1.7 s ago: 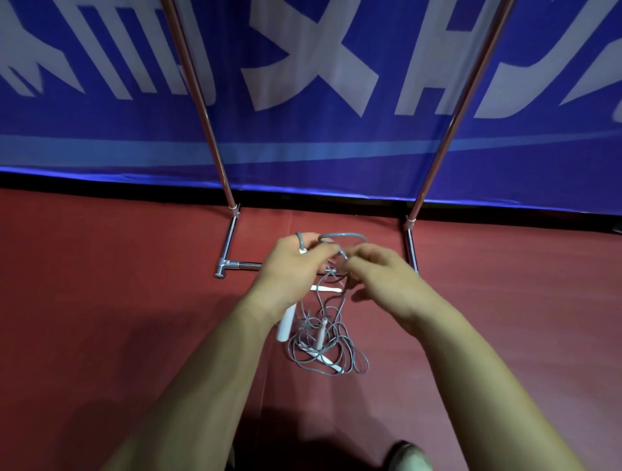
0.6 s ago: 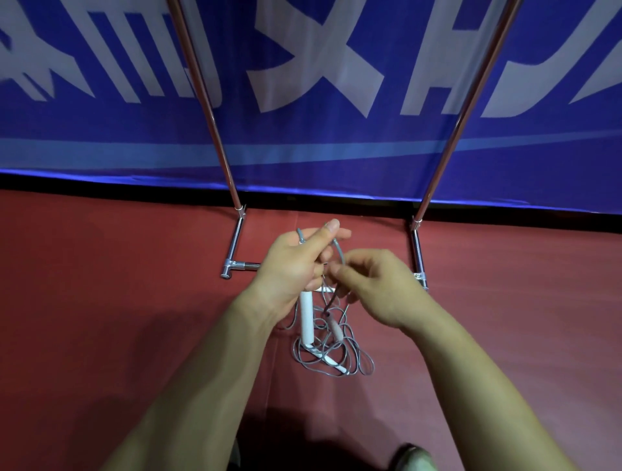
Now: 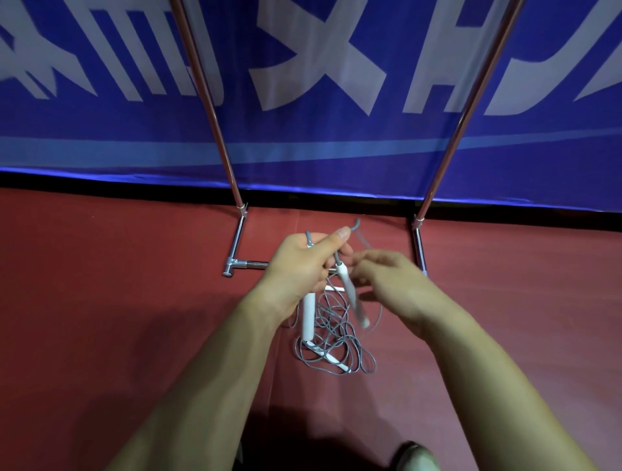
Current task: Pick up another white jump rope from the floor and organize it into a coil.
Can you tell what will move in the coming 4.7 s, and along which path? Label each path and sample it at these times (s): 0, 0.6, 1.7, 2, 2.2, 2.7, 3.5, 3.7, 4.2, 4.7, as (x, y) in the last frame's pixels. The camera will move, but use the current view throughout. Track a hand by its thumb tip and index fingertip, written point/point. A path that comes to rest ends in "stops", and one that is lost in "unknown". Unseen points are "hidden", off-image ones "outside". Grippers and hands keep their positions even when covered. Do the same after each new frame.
gray jump rope with white handles: (328, 291) (315, 291) (366, 329) (379, 268) (363, 295) (364, 341) (394, 311) (363, 345) (406, 270) (356, 343)
left hand: (345, 231)/(348, 256) (302, 199)/(333, 223) (314, 234)/(343, 251) (354, 236)/(355, 267) (350, 289)/(349, 296) (355, 303)/(320, 309) (388, 299)/(362, 315) (377, 294)/(344, 308) (379, 274)/(356, 312) (384, 303)/(359, 326)
right hand: (353, 273)/(338, 272) (309, 272)/(306, 295) (336, 347)/(316, 302) (369, 286)/(358, 276) (377, 321)/(366, 305) (379, 362)/(360, 356) (393, 319)/(381, 307) (363, 356)/(364, 361) (405, 288)/(405, 285) (370, 367)/(370, 361)

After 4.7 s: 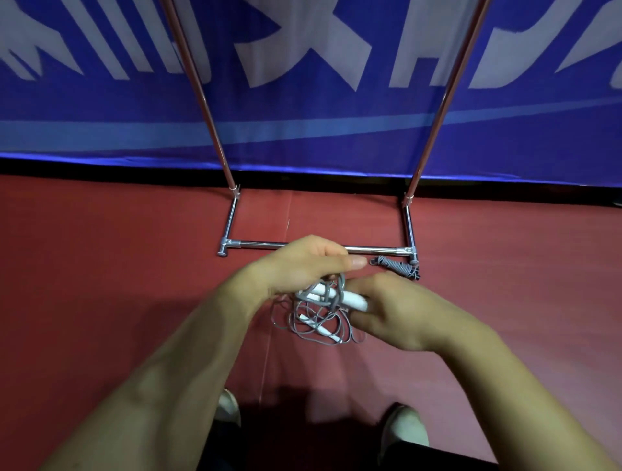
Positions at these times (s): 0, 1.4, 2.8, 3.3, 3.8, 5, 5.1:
gray jump rope with white handles: (337, 296) (350, 252) (346, 241) (346, 239) (352, 227) (340, 240) (344, 243)
left hand: (363, 260)/(340, 281) (363, 240)/(334, 271) (341, 220)/(339, 250) (358, 224)/(345, 259) (347, 216)/(344, 250) (345, 225)/(341, 258) (345, 224)/(346, 254)
right hand: (349, 317)/(350, 312) (372, 281)/(369, 258) (335, 268)/(335, 255) (369, 263)/(366, 254) (347, 252)/(350, 257) (335, 266)/(343, 240) (328, 278)/(335, 259)

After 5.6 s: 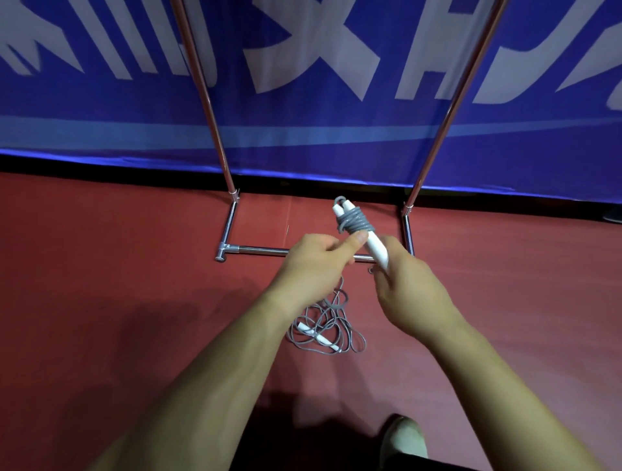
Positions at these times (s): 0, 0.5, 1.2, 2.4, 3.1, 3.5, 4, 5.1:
gray jump rope with white handles: (367, 237) (361, 243) (365, 241) (350, 234) (360, 243) (344, 236) (356, 242) (375, 236)
left hand: (367, 230)/(351, 268) (362, 227)/(354, 259) (365, 229)/(357, 263) (371, 228)/(369, 258) (365, 239)/(358, 271) (353, 239)/(369, 258) (360, 254)/(356, 273) (378, 241)/(370, 268)
right hand: (377, 266)/(367, 241) (344, 281)/(340, 270) (353, 280)/(348, 265) (362, 268)/(364, 218) (364, 271)/(386, 270) (356, 253)/(345, 243) (359, 274)/(384, 278) (364, 274)/(373, 271)

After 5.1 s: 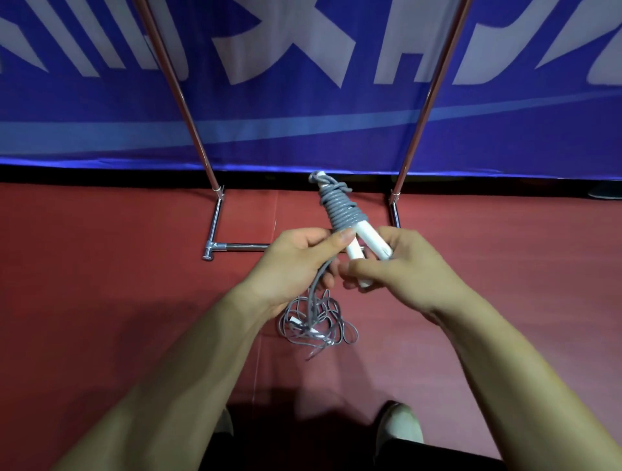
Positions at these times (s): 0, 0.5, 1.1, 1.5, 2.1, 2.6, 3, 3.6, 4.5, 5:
gray jump rope with white handles: (351, 226) (334, 227) (337, 229) (324, 227) (347, 228) (346, 217) (333, 227) (338, 221) (353, 204) (347, 211)
left hand: (353, 231)/(347, 259) (343, 222)/(353, 258) (355, 225)/(343, 272) (344, 226)/(339, 269) (362, 235)/(351, 265) (367, 230)/(343, 271) (357, 233)/(362, 257) (368, 240)/(356, 254) (317, 284)/(325, 233) (350, 238)/(344, 254)
right hand: (342, 266)/(351, 262) (332, 259)/(341, 255) (351, 263)/(348, 248) (343, 242)/(324, 238) (340, 276)/(338, 265) (347, 247)/(356, 205) (327, 268)/(332, 230) (344, 251)/(363, 249) (362, 244)/(358, 219) (350, 249)/(345, 224)

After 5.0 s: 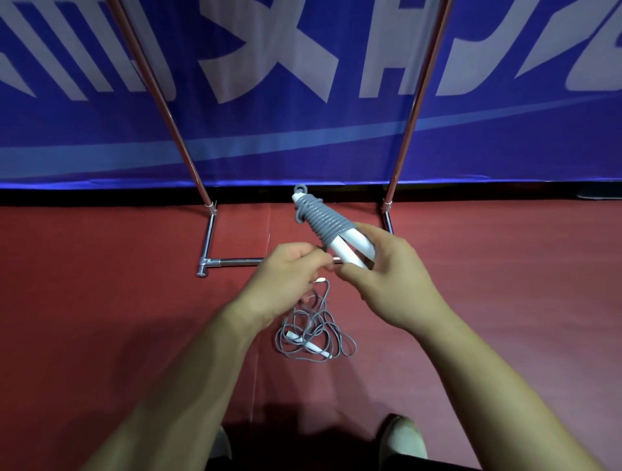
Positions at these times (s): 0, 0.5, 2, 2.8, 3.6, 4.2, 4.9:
gray jump rope with white handles: (333, 228) (308, 232) (308, 239) (329, 240) (310, 225) (322, 240) (313, 228)
left hand: (337, 254)/(332, 271) (329, 225)/(336, 258) (334, 242)/(333, 281) (342, 250)/(323, 291) (325, 233)/(333, 264) (346, 248)/(328, 295) (342, 242)/(326, 284)
right hand: (339, 265)/(332, 241) (337, 258)/(324, 204) (320, 271)/(325, 238) (324, 293)/(355, 285) (328, 250)/(311, 258) (326, 275)/(351, 262) (317, 265)/(328, 222)

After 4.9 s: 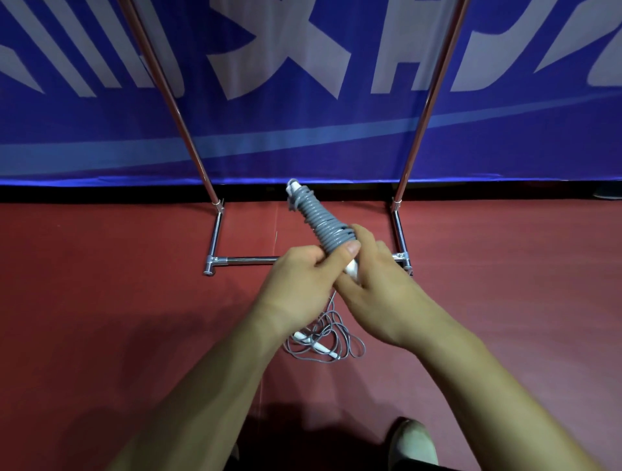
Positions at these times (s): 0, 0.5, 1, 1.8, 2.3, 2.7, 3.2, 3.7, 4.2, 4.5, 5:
gray jump rope with white handles: (328, 228) (332, 227) (306, 226) (314, 236) (321, 214) (315, 219) (304, 220) (312, 216) (317, 224) (315, 221) (311, 246)
left hand: (358, 244)/(342, 287) (352, 243)/(336, 290) (326, 226)/(331, 267) (331, 237)/(333, 274) (329, 224)/(333, 249) (325, 227)/(340, 265) (328, 224)/(329, 254) (343, 234)/(349, 259) (333, 242)/(347, 260) (333, 247)/(340, 262) (343, 274)/(354, 247)
right hand: (332, 267)/(343, 222) (337, 272)/(351, 265) (346, 241)/(332, 215) (335, 278)/(337, 258) (356, 227)/(322, 260) (339, 244)/(330, 251) (339, 231)/(342, 236) (358, 226)/(327, 239) (343, 246)/(338, 232) (337, 249)/(348, 211) (334, 268)/(327, 233)

